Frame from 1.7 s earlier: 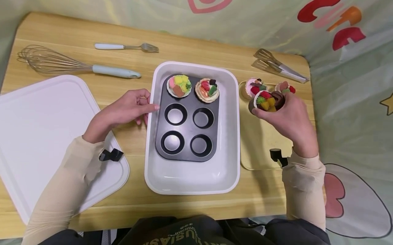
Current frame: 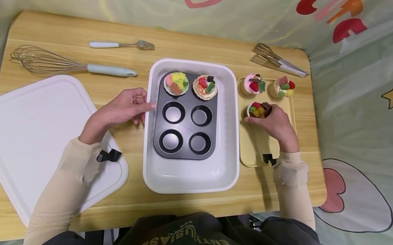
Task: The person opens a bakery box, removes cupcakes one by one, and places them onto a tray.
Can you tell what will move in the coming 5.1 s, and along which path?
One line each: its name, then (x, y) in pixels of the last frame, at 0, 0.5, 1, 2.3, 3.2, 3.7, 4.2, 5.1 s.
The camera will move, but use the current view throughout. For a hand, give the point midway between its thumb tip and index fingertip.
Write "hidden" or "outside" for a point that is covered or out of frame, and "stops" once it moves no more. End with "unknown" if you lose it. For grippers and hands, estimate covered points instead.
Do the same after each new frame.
right hand: (257, 115) (271, 105) (275, 73) (204, 76) (206, 86) (206, 88) (207, 87) (214, 82)

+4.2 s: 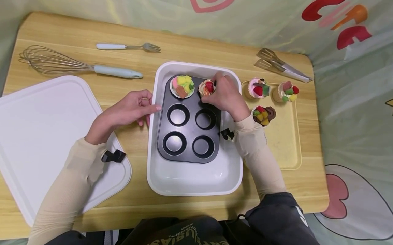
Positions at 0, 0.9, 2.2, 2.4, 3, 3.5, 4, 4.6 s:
cream cupcake with red, green and black toppings: (208, 89) (217, 85) (290, 94) (299, 100) (294, 114) (290, 116) (290, 116) (288, 119)
right hand: (211, 90) (220, 86) (291, 96) (301, 99) (298, 114) (294, 116) (293, 115) (317, 91)

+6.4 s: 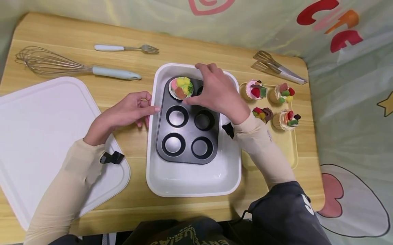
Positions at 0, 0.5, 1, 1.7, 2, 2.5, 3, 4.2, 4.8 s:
cupcake with yellow, pink and green toppings: (181, 88) (180, 88) (179, 88) (179, 88) (180, 87) (180, 86) (186, 80) (273, 115) (268, 142)
right hand: (194, 83) (183, 89) (182, 88) (181, 88) (182, 88) (184, 87) (189, 81) (273, 114) (272, 140)

